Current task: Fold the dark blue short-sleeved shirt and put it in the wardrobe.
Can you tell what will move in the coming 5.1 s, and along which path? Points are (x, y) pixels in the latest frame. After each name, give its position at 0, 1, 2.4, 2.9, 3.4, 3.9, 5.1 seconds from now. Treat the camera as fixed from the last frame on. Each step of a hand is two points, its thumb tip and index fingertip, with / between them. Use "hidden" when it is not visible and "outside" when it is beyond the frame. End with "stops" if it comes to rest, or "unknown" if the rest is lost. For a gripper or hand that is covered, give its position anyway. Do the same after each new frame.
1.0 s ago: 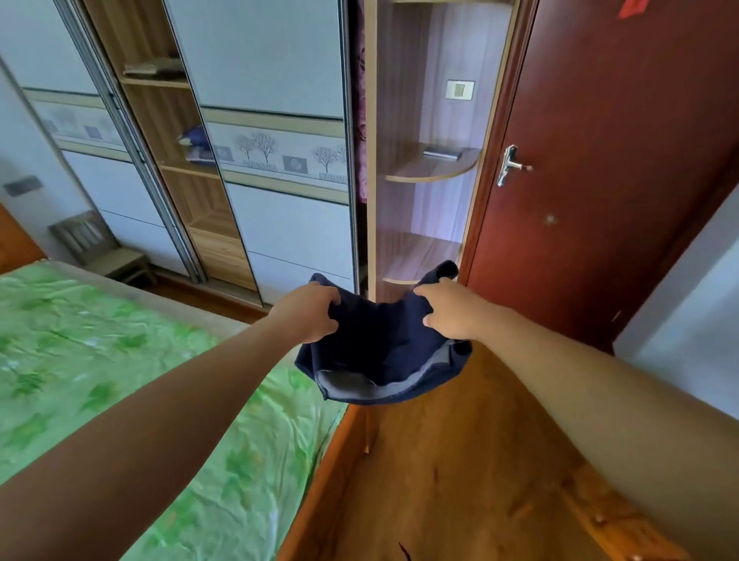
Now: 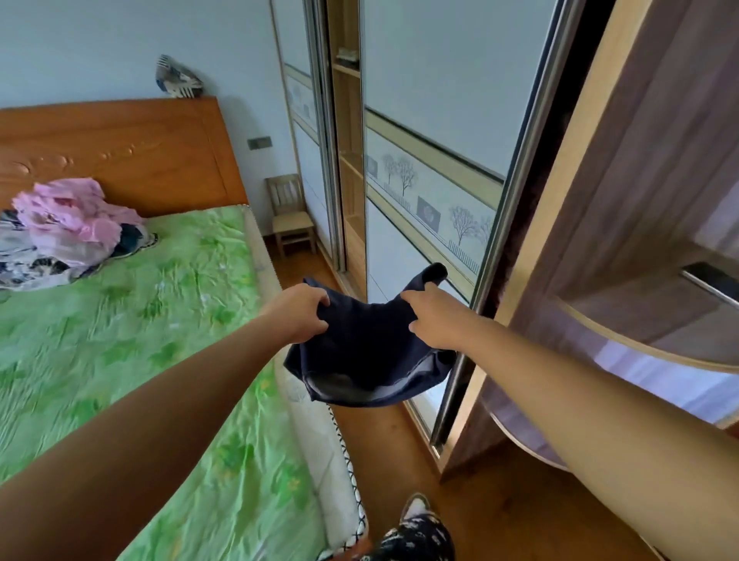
dark blue folded shirt: (369, 350) (307, 161) (310, 39) (368, 25) (416, 20) (425, 31) (374, 11)
left hand: (325, 323)/(328, 301) (285, 174)/(286, 167) (302, 29)/(309, 27) (359, 12)/(367, 14) (405, 12)/(414, 9) (425, 30)/(433, 23) (332, 40)/(337, 42)
right hand: (416, 321)/(410, 305) (331, 168)/(330, 165) (346, 27)/(347, 26) (401, 12)/(408, 7) (443, 13)/(455, 2) (430, 33)/(453, 27) (352, 37)/(367, 41)

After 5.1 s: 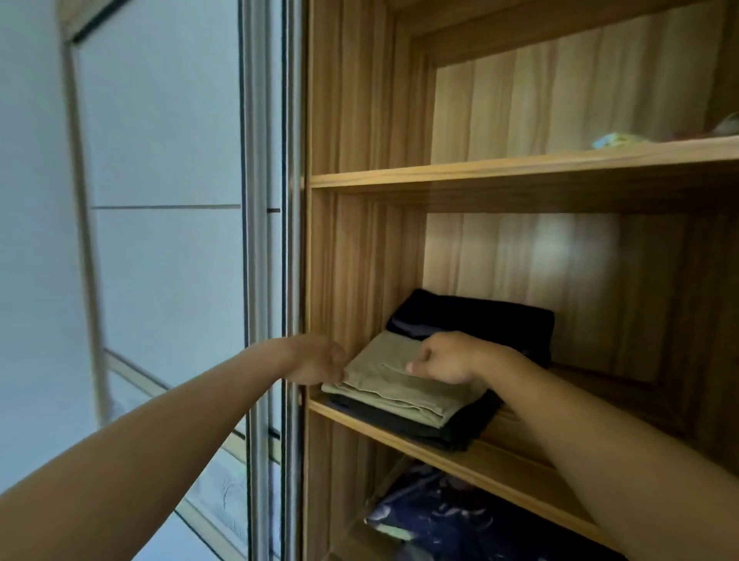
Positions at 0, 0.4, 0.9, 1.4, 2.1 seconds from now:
white sliding wardrobe door: (279, 272) (277, 258) (287, 245) (353, 245) (437, 244)
left hand: (348, 375)/(346, 369) (292, 360)/(279, 333) (306, 364)/(309, 356) (401, 439)/(430, 387) (547, 513)/(652, 444)
right hand: (401, 364)/(419, 361) (284, 273)/(294, 230) (312, 268)/(313, 236) (455, 299)/(470, 239) outside

